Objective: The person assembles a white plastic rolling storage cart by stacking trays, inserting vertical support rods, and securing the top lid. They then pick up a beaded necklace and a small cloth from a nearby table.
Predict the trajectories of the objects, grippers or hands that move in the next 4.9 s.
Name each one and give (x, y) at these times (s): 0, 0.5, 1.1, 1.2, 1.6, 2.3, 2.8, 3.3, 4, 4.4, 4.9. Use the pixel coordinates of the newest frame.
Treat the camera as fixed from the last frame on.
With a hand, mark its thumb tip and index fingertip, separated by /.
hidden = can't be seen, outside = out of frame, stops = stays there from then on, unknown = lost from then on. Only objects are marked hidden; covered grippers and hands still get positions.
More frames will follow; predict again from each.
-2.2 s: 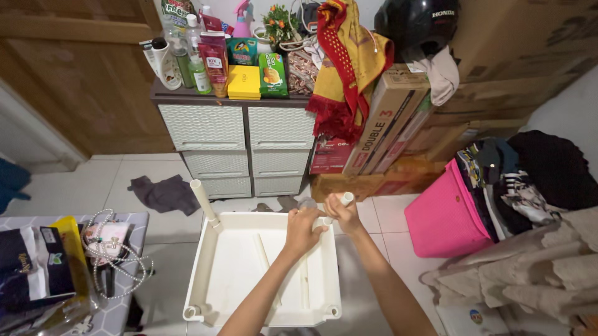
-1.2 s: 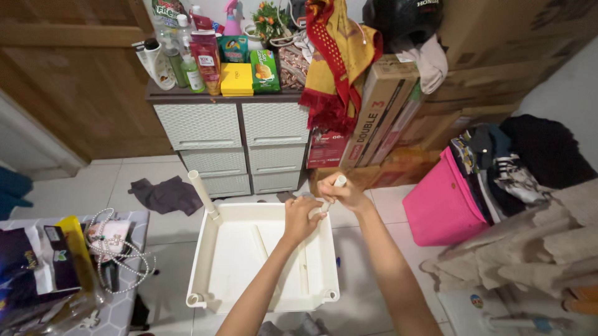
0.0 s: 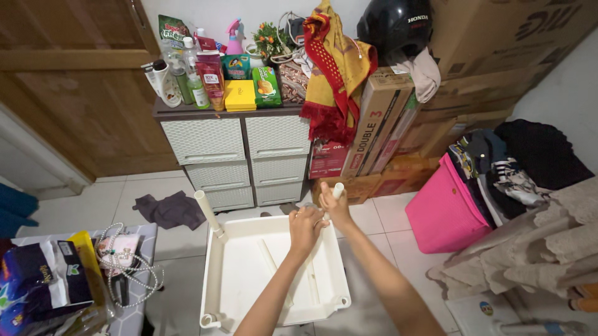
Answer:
white plastic rolling cart: (272, 271) (268, 273) (268, 274) (269, 274) (271, 278) stops
left hand: (327, 222)/(324, 214) (326, 228)/(322, 219) (323, 226)/(321, 220) (322, 225)/(319, 220) (326, 229)/(322, 221) (321, 227)/(318, 222) (319, 231)/(317, 221) (318, 227)/(316, 218) (323, 194)/(336, 203) (326, 188)/(329, 196) (352, 202)/(340, 171)
right hand: (324, 184)/(329, 203) (322, 198)/(333, 206) (343, 170)/(332, 190) (338, 167)/(330, 189) (322, 185)/(330, 205) (314, 195)/(322, 210) (307, 200)/(321, 212) (331, 175)/(327, 196) (316, 248)/(319, 243) (317, 245)/(327, 222) (315, 244)/(316, 234)

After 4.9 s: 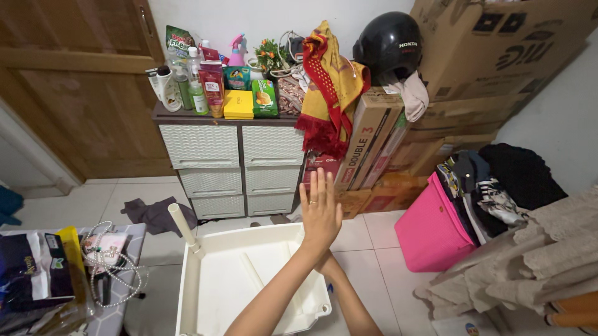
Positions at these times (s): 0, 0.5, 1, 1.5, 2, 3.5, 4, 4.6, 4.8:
white plastic rolling cart: (254, 283) (248, 281) (251, 278) (252, 281) (249, 297) (230, 326) (243, 324) (251, 317) (250, 316)
white plastic support rod: (312, 208) (309, 207) (305, 206) (307, 205) (310, 231) stops
white plastic support rod: (296, 299) (296, 299) (296, 299) (296, 299) (296, 299) (301, 297) (369, 313) (344, 306) (346, 302)
left hand: (339, 204)/(327, 174) (323, 212)/(310, 182) (310, 231)/(287, 229) (297, 229)/(292, 214) (266, 257)/(265, 236) (278, 326)/(283, 312) outside/(318, 324) outside/(326, 326) outside/(325, 321)
right hand: (303, 249)/(304, 239) (316, 209)/(313, 188) (297, 191)/(309, 208) (307, 181)/(303, 196) (297, 249)/(313, 231) (307, 324)/(331, 298) (361, 307)/(363, 334) (335, 302)/(340, 323) (339, 297)/(341, 320)

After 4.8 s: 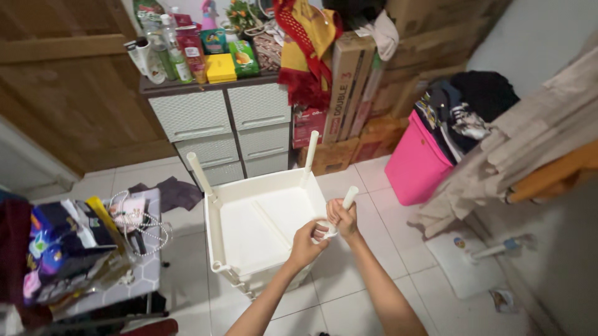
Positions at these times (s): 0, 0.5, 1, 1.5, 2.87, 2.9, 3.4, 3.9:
white plastic rolling cart: (266, 227) (260, 223) (255, 232) (265, 230) (257, 228) (257, 226) stops
white plastic support rod: (343, 209) (337, 225) (329, 224) (344, 213) (332, 213) (333, 212) (340, 209) (335, 207)
left hand: (328, 240)/(327, 222) (324, 239)/(323, 226) (328, 246)/(331, 222) (342, 228)/(342, 216) (326, 193)/(336, 215) (325, 196)/(337, 215) (332, 202)/(344, 217) (329, 199)/(339, 210)
right hand: (336, 199)/(340, 217) (335, 208)/(332, 220) (317, 225)/(339, 223) (338, 193)/(337, 208) (321, 219)/(322, 214) (323, 217)/(321, 213) (328, 219)/(327, 216) (315, 220)/(318, 211)

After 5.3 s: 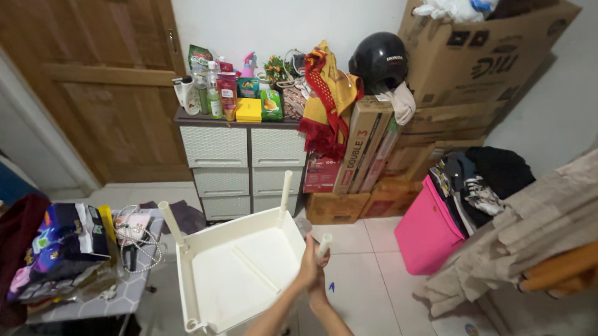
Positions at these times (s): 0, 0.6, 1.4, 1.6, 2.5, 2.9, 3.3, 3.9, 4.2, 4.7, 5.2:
white plastic rolling cart: (243, 271) (239, 266) (237, 271) (238, 268) (231, 275) (234, 269) (246, 261) (225, 259) (223, 256) (239, 254) (246, 254)
white plastic support rod: (320, 253) (316, 250) (318, 250) (321, 247) (299, 247) stops
white plastic support rod: (256, 269) (256, 269) (256, 269) (256, 269) (256, 269) (234, 264) (220, 251) (175, 274) (164, 269) (170, 258) (176, 257)
left hand: (307, 235)/(324, 257) (323, 232)/(325, 252) (326, 237)/(319, 255) (318, 238)/(320, 256) (254, 250)/(247, 241) (185, 286)/(168, 270) (190, 251)/(191, 241) (160, 253)/(170, 245) (135, 268)/(166, 251) (159, 232)/(183, 256) (153, 248)/(187, 256)
right hand: (305, 266)/(308, 257) (301, 268)/(310, 255) (303, 264)/(310, 254) (304, 260)/(306, 253) (280, 264)/(303, 252) (235, 267)/(237, 258) (220, 262)/(224, 253) (173, 261)/(180, 276) (173, 280)/(186, 253) (180, 294)/(188, 268) (179, 290)/(185, 268)

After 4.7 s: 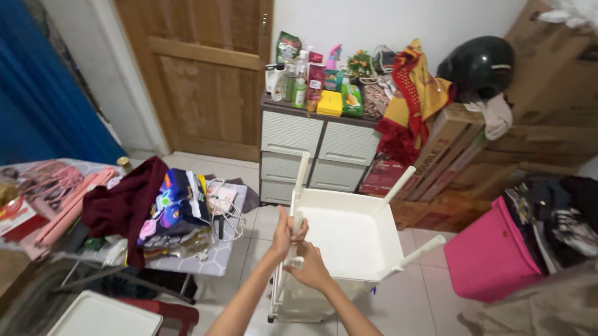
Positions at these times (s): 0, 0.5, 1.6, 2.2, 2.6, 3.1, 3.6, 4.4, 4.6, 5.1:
white plastic rolling cart: (342, 241) (347, 242) (344, 238) (343, 236) (345, 235) (347, 231) (350, 236) (351, 232) stops
white plastic support rod: (295, 235) (290, 234) (296, 232) (299, 235) (301, 224) (300, 225) (308, 224) (308, 222) (303, 225) (306, 220)
left hand: (281, 209)/(299, 234) (270, 221)/(296, 234) (289, 230)/(294, 225) (289, 227)/(306, 237) (287, 214)/(309, 220) (289, 199)/(308, 221) (308, 203)/(312, 221) (299, 218)/(311, 219) (293, 194)/(310, 214) (300, 218)/(311, 228)
right hand: (286, 268)/(293, 245) (285, 264)/(291, 245) (288, 257)/(292, 243) (291, 255)/(294, 236) (290, 253)/(296, 236) (290, 255)/(295, 237) (293, 253)/(296, 241) (294, 250)/(300, 238) (296, 252)/(300, 232) (296, 251)/(301, 237)

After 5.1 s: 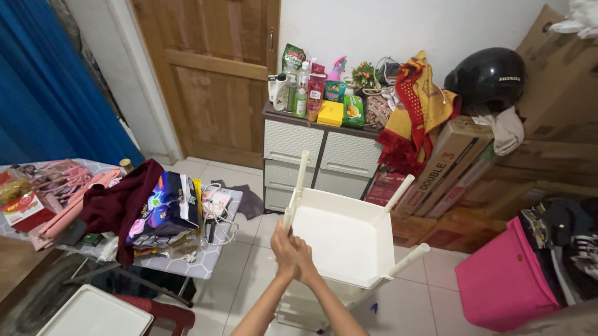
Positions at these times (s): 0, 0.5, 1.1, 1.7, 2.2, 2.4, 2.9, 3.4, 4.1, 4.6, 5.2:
white plastic support rod: (286, 228) (286, 235) (281, 234) (280, 235) (284, 232) (284, 233) (280, 233) (288, 234) (296, 240) (290, 245) (293, 241)
left hand: (278, 224)/(291, 236) (283, 224)/(290, 236) (293, 232)/(288, 244) (290, 237)/(290, 242) (293, 239)/(287, 242) (296, 235)/(293, 238) (295, 236)/(288, 243) (297, 225)/(297, 235) (307, 228)/(301, 230) (291, 210)/(286, 229) (288, 213)/(299, 231)
right hand: (278, 258)/(285, 245) (281, 264)/(285, 249) (280, 267)/(286, 252) (281, 266)/(285, 256) (282, 267)/(285, 248) (283, 265)/(287, 247) (281, 267)/(284, 251) (283, 262)/(286, 252) (284, 268)/(288, 251) stops

